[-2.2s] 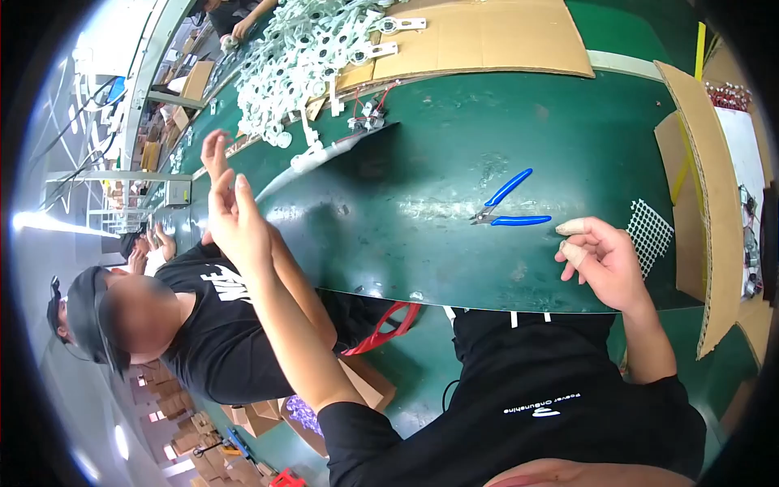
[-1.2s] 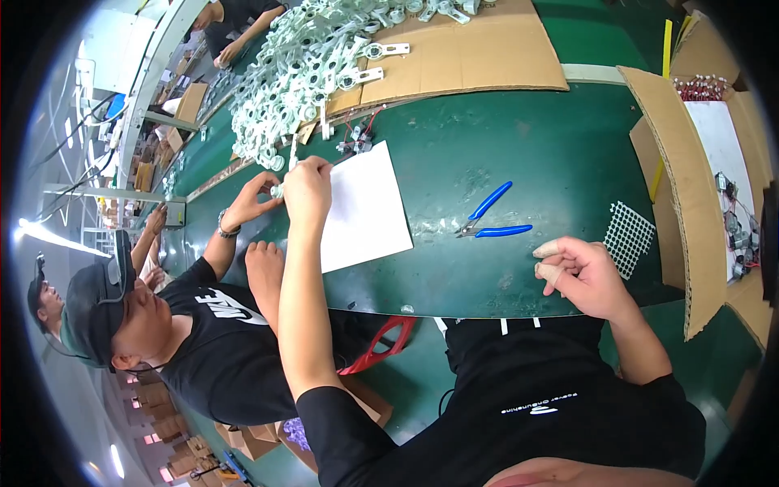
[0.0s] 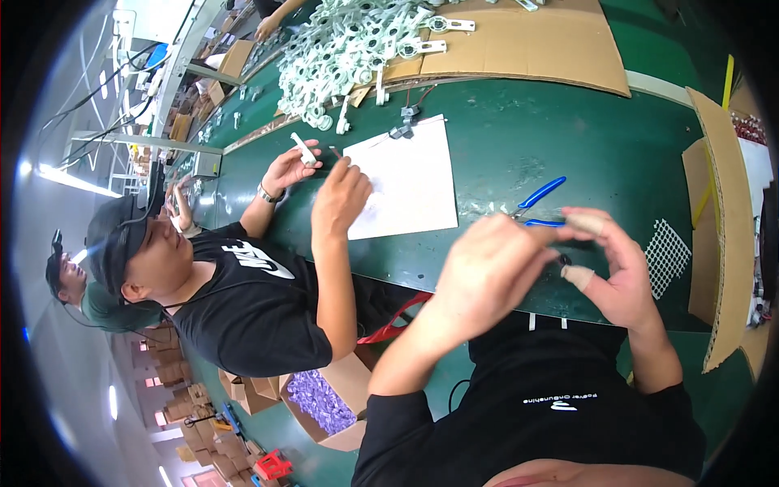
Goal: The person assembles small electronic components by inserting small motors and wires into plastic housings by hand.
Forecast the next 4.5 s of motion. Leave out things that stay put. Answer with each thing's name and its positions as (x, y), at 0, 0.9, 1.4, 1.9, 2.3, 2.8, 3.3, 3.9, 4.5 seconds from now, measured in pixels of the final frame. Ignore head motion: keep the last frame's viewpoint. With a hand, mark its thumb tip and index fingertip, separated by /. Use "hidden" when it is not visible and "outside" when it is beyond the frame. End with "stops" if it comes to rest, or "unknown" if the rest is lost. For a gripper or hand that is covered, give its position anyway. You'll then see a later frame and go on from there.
small motor with red wires: hidden (760, 228) (760, 228) (768, 240) hidden (600, 108) (567, 165) stops
right hand: (568, 272)/(571, 223) (572, 271)/(578, 267) (609, 287)/(626, 246) (602, 279)/(616, 239) (596, 290)/(607, 252) (618, 281)/(623, 283) (625, 267)/(633, 269) (631, 265)/(641, 266) (624, 271)/(632, 271)

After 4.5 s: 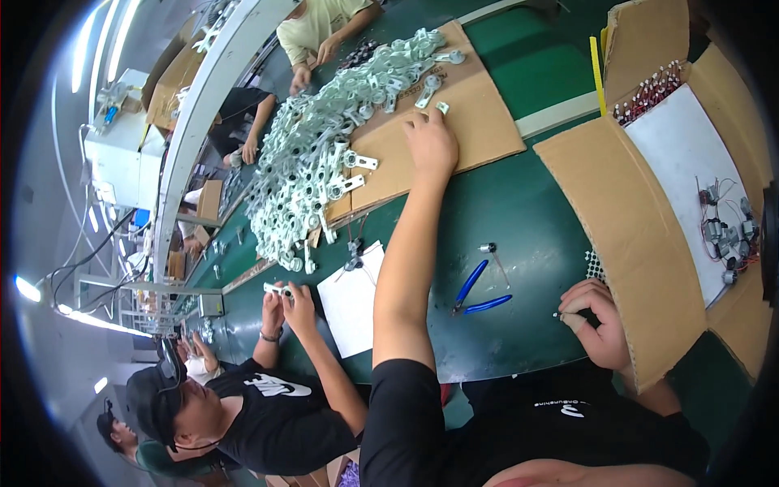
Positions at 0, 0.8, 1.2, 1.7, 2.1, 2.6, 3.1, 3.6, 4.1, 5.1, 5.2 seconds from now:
pale green plastic housing: (432, 116) (467, 309) (467, 336) (471, 322) (479, 316) (481, 314) (512, 300) (525, 306) (517, 299) (478, 322) (484, 326)
left hand: (440, 123)/(436, 110) (482, 326)/(469, 294) (481, 350)/(470, 319) (480, 335)/(475, 308) (492, 331)/(485, 306) (497, 332)/(486, 316) (508, 317)/(507, 312) (517, 313)/(507, 313) (507, 317)/(492, 316) (462, 327)/(461, 326) (468, 330)/(464, 331)
right hand: (568, 316)/(573, 314) (521, 320)/(523, 320) (500, 342)/(502, 337) (502, 338)/(501, 333) (505, 336)/(509, 331) (506, 323)/(504, 320) (524, 309)/(526, 305) (524, 318)/(513, 305) (522, 328)/(511, 301) (492, 360)/(492, 342) (487, 360)/(483, 331)

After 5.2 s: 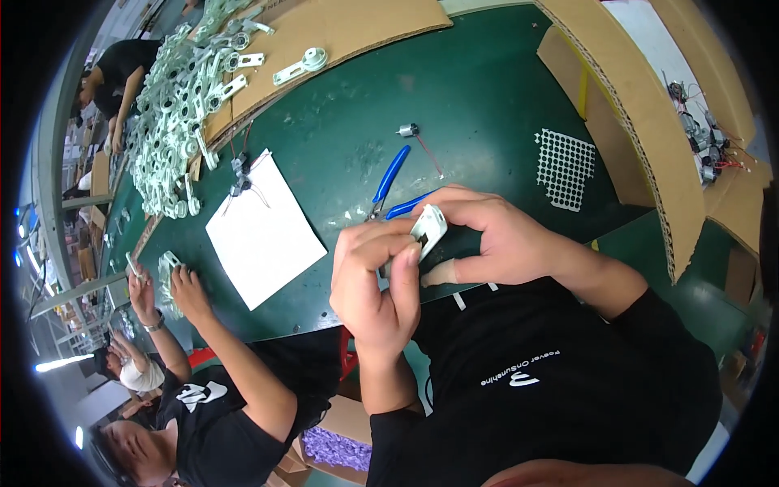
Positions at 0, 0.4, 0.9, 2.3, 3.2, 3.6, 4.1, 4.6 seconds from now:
small motor with red wires: hidden hidden hidden (446, 236) (442, 226) (450, 223) (459, 233) (463, 238)
pale green plastic housing: (425, 233) (421, 247) (440, 247) (413, 243) (414, 246) (426, 246) (431, 256) (438, 260)
left hand: (405, 239)/(401, 243) (432, 257)/(423, 250) (437, 248)/(426, 251) (419, 257)/(387, 221) (425, 264)/(371, 245) (446, 259)/(405, 243) (454, 269)/(414, 255) (454, 271)/(424, 253)
right hand: (436, 280)/(422, 241) (411, 281)/(403, 250) (446, 282)/(428, 256) (446, 265)/(454, 230) (436, 219)/(411, 219) (442, 226)/(421, 224) (449, 233)/(433, 236) (458, 248)/(440, 246)

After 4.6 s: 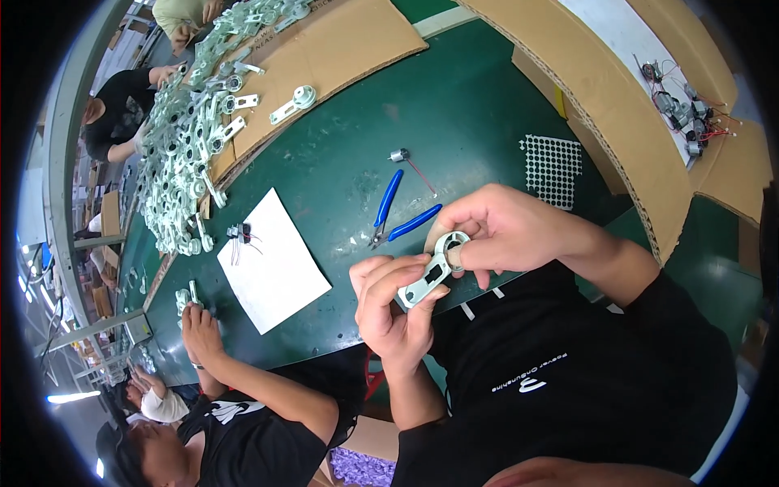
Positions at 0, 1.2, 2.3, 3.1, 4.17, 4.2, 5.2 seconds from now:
small motor with red wires: (454, 250) (457, 242) (429, 248) (459, 215) (456, 221) (456, 221) hidden
pale green plastic housing: (433, 273) (448, 261) (410, 272) (444, 229) (444, 233) (444, 233) hidden
left hand: (449, 281)/(417, 267) (460, 276)/(433, 256) (428, 287)/(392, 268) (442, 252)/(421, 233) (446, 256)/(425, 237) (446, 255)/(425, 237) (364, 217)/(344, 203)
right hand: (451, 259)/(434, 259) (461, 239)/(436, 234) (438, 258)/(418, 241) (469, 217)/(449, 198) (468, 221)/(450, 205) (468, 221)/(449, 205) (465, 209)/(464, 197)

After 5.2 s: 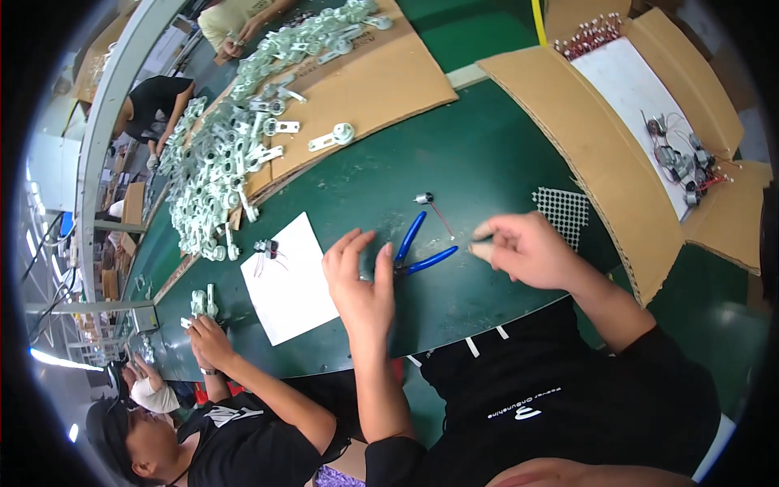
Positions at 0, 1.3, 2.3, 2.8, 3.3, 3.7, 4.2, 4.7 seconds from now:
small motor with red wires: (424, 198) hidden hidden hidden hidden (476, 233) (456, 249) (467, 250)
pale green plastic housing: (331, 138) (331, 138) (331, 141) (426, 212) (448, 232) stops
left hand: (387, 249)/(372, 235) (457, 256)/(453, 247) (336, 158)/(327, 136) (409, 216)/(413, 212) (436, 247)/(433, 232) (477, 390)/(483, 367) (471, 404)/(469, 391) (469, 415)/(477, 400)
right hand: (479, 251)/(479, 240) (494, 240)/(487, 235) (486, 228)/(495, 221) (506, 207)/(506, 193) (488, 236)/(492, 233) (494, 223)/(495, 222) (473, 236)/(474, 234) (483, 236)/(484, 235)

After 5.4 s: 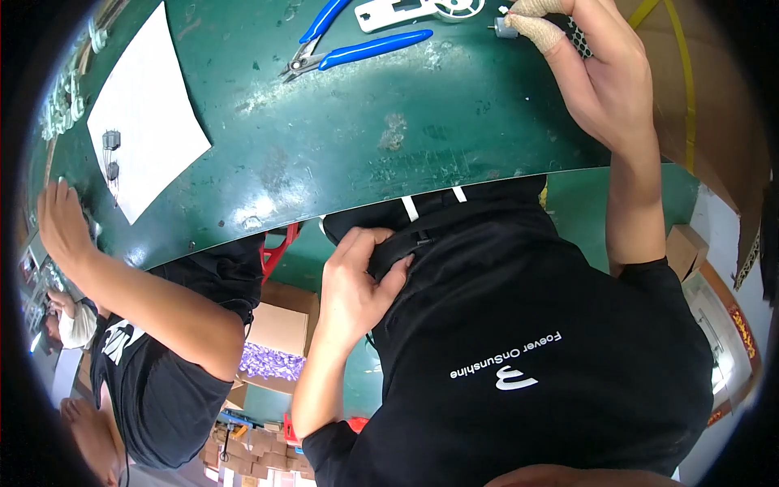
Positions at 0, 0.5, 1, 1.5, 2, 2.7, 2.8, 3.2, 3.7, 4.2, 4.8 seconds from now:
pale green plastic housing: (417, 9) (417, 9) (416, 15) outside outside (425, 5) stops
left hand: (402, 261)/(394, 242) (427, 246)/(428, 222) (399, 34)/outside (441, 13)/outside (406, 8)/outside (412, 21)/(407, 6) (409, 20)/(404, 6) (417, 9)/outside (415, 19)/outside stops
right hand: (520, 25)/(525, 20) (497, 20)/(508, 10) (494, 24)/(497, 3) (477, 29)/(480, 12) (495, 14)/(507, 11) (490, 15)/(498, 3) (487, 13)/outside (478, 10)/outside (465, 3)/outside stops

